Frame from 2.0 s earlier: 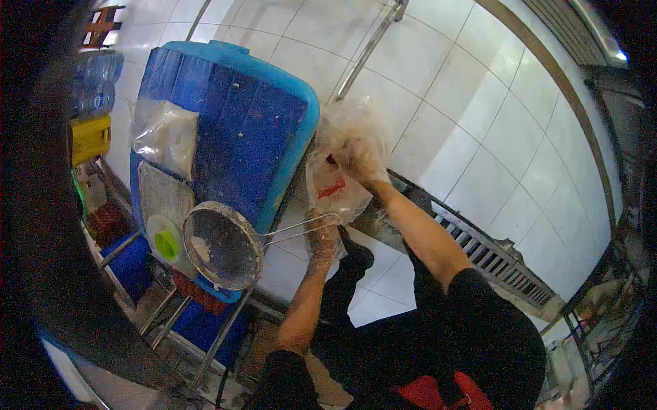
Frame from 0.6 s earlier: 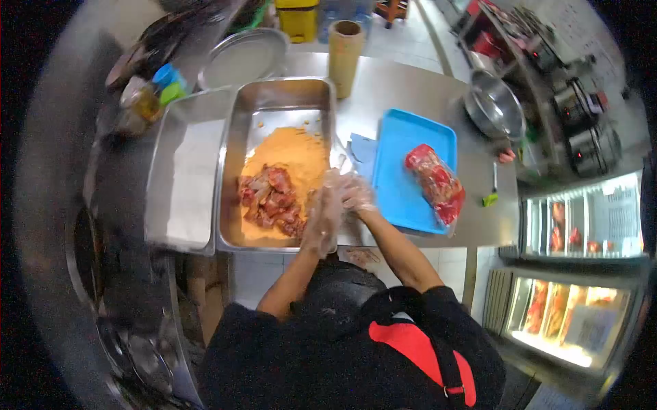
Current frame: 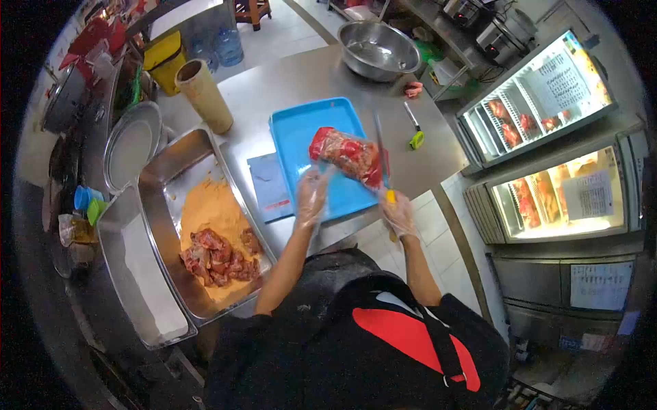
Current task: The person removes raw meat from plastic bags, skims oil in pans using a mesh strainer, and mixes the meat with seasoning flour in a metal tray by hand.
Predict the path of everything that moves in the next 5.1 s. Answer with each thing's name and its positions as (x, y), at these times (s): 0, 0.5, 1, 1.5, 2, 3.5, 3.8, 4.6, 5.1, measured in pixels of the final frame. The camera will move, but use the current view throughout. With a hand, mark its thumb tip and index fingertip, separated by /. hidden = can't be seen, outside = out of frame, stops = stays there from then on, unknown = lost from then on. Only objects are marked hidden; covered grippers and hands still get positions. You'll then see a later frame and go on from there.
red and clear plastic bag of raw meat: (348, 156) (350, 151) (330, 128) (337, 144) (336, 144) (334, 168) (331, 171) (336, 169) (329, 172)
long knife with yellow handle: (386, 174) (440, 206) (426, 167) (385, 170) (384, 156) (395, 166) stops
left hand: (330, 176)/(324, 171) (387, 171)/(388, 169) (306, 102)/(309, 102) (331, 114)/(329, 116) (340, 146)/(339, 142) (321, 139)/(329, 152) (313, 141)/(323, 152) (334, 114)/(338, 123) (315, 113)/(306, 113)
right hand: (383, 200)/(386, 196) (424, 227)/(426, 227) (423, 199)/(424, 189) (402, 209)/(397, 190) (394, 194)/(388, 178) (337, 169)/(332, 160) (336, 172)/(330, 169) (345, 191)/(345, 189) (344, 198)/(344, 197)

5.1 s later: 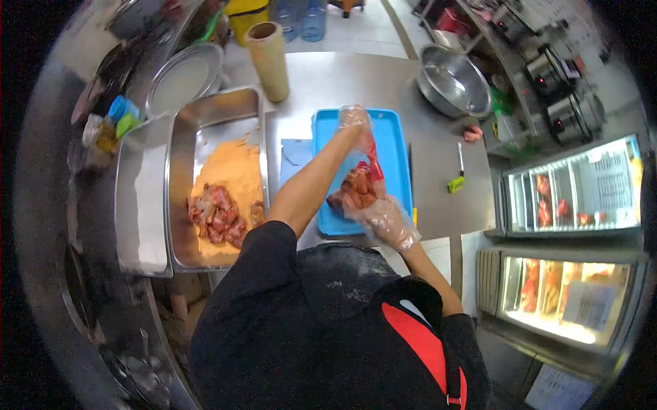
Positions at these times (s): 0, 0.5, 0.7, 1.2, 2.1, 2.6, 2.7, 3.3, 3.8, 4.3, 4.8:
red and clear plastic bag of raw meat: (360, 181) (383, 180) (386, 195) (388, 193) (371, 200) (369, 211) (369, 212) (374, 224) (368, 211) (372, 213) (364, 217)
piece of raw meat: hidden hidden hidden hidden hidden hidden hidden (348, 210) (219, 200) hidden hidden
piece of raw meat: hidden hidden hidden hidden hidden hidden hidden hidden hidden (401, 219) (272, 210)
left hand: (370, 120)/(361, 116) (368, 139)/(360, 132) (361, 185)/(354, 181) (372, 164)/(375, 170) (364, 204)/(377, 189) (367, 219)/(370, 214) (367, 219)/(368, 217) (348, 207)/(352, 204) (223, 198)/(208, 187) (323, 202)/(317, 184) (264, 202)/(273, 195)
right hand: (363, 214)/(363, 212) (379, 210)/(374, 203) (363, 211)/(362, 206) (403, 202)/(405, 207) (385, 206)/(388, 208) (385, 212)/(387, 204) (389, 209)/(390, 205) (381, 212)/(379, 203) (384, 224)/(384, 221) (403, 219)/(404, 215) (370, 215)/(360, 194)

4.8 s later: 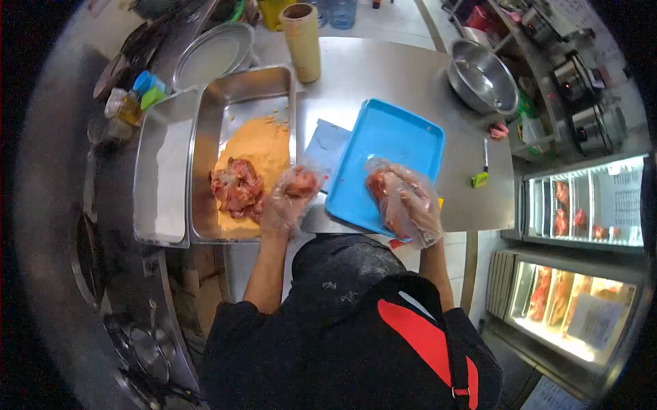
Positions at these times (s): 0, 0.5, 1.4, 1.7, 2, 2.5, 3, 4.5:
red and clear plastic bag of raw meat: (391, 199) (400, 191) (400, 191) (400, 191) (407, 196) (426, 193) stops
piece of raw meat: (301, 183) (239, 174) hidden hidden hidden hidden hidden hidden
piece of raw meat: hidden hidden hidden hidden hidden (416, 210) (361, 193) hidden
left hand: (293, 174)/(303, 169) (256, 164)/(251, 159) (361, 159)/(360, 143) (348, 145)/(353, 129) (346, 153)/(349, 136) (372, 177)/(382, 176) (357, 174)/(364, 176) (396, 204)/(387, 196)
right hand: (401, 193)/(392, 173) (350, 180)/(358, 152) (365, 188)/(372, 191) (351, 218)/(350, 217) (412, 204)/(412, 206) (416, 213)/(423, 209) (430, 199)/(428, 196) (406, 200)/(405, 194)

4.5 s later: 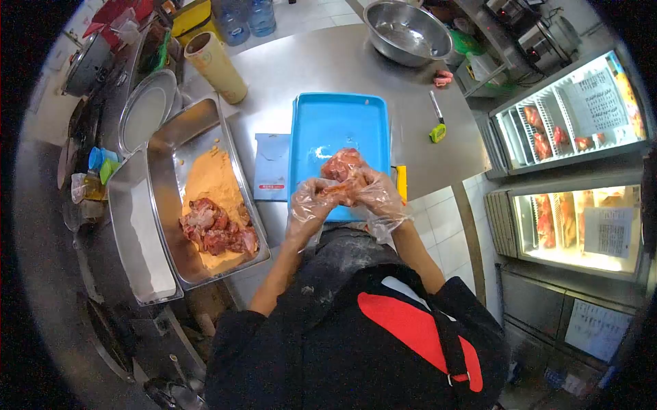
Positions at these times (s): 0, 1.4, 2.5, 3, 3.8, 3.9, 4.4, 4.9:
red and clear plastic bag of raw meat: (345, 167) (349, 179) (345, 168) (351, 179) (344, 176) (348, 177) (354, 177) (342, 159)
piece of raw meat: (340, 191) (186, 237) hidden hidden hidden hidden hidden hidden
piece of raw meat: hidden hidden (336, 190) (213, 210) hidden hidden hidden hidden
piece of raw meat: hidden hidden hidden hidden hidden hidden (391, 184) (340, 182)
left hand: (341, 194)/(331, 188) (192, 219)/(190, 213) (321, 180)/(323, 178) (198, 210)/(206, 207) (306, 187)/(303, 180) (315, 188)/(314, 183) (330, 179)/(334, 177) (324, 176)/(330, 169)
right hand: (347, 187)/(347, 180) (359, 189)/(368, 186) (338, 195)/(338, 184) (368, 182)/(372, 182) (348, 181)/(351, 169) (345, 178)/(349, 167) (388, 179)/(385, 176) (347, 198)/(346, 185)

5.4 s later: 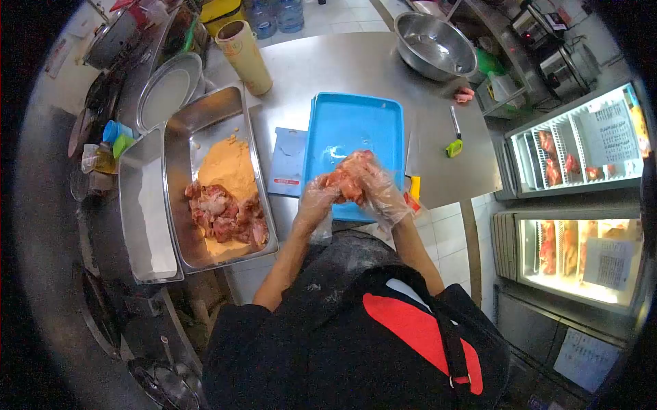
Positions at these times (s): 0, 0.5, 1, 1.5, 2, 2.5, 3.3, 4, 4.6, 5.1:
red and clear plastic bag of raw meat: (361, 163) (361, 163) (362, 176) (364, 178) (370, 178) (364, 162) (369, 183) (374, 188) (376, 184) (368, 182)
piece of raw meat: (346, 183) (341, 189) (202, 196) hidden hidden hidden hidden hidden hidden hidden
piece of raw meat: hidden hidden hidden hidden (398, 192) (375, 173) (239, 194) hidden hidden hidden
left hand: (342, 186)/(342, 178) (336, 189)/(336, 180) (205, 203)/(203, 202) (276, 174)/(277, 168) (339, 176)/(341, 179) (368, 185)/(366, 173) (229, 195)/(232, 181) (354, 177)/(360, 170) (348, 161)/(348, 159) (350, 170)/(352, 166)
right hand: (354, 173)/(349, 169) (348, 181)/(344, 175) (378, 185)/(380, 182) (375, 190)/(379, 178) (395, 190)/(395, 185) (377, 169)/(387, 167) (405, 178)/(405, 180) (395, 185)/(398, 178) (403, 190)/(400, 192) (368, 181)/(366, 173)

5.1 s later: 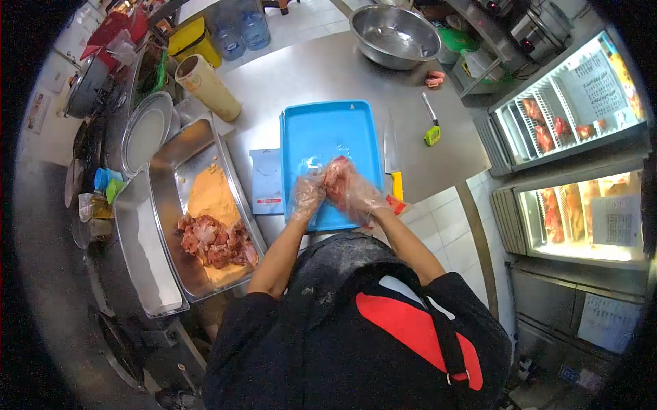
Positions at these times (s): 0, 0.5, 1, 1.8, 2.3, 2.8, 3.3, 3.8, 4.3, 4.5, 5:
left hand: (326, 179)/(327, 175) (339, 182)/(333, 165) (334, 180)/(331, 170) (332, 181)/(328, 180) (336, 185)/(333, 188) (324, 191)/(324, 179) (282, 239)/(273, 221) (183, 316)/(183, 296) (200, 326)/(202, 326) (192, 317)/(196, 315) (198, 392)/(193, 389)
right hand: (344, 187)/(342, 179) (350, 184)/(355, 181) (344, 190)/(349, 186) (351, 193)/(354, 196) (336, 200)/(338, 197) (365, 189)/(366, 185) (312, 273)/(304, 267) (218, 313)/(217, 311) (168, 313)/(162, 293) (160, 304)/(158, 291) (151, 385)/(153, 375)

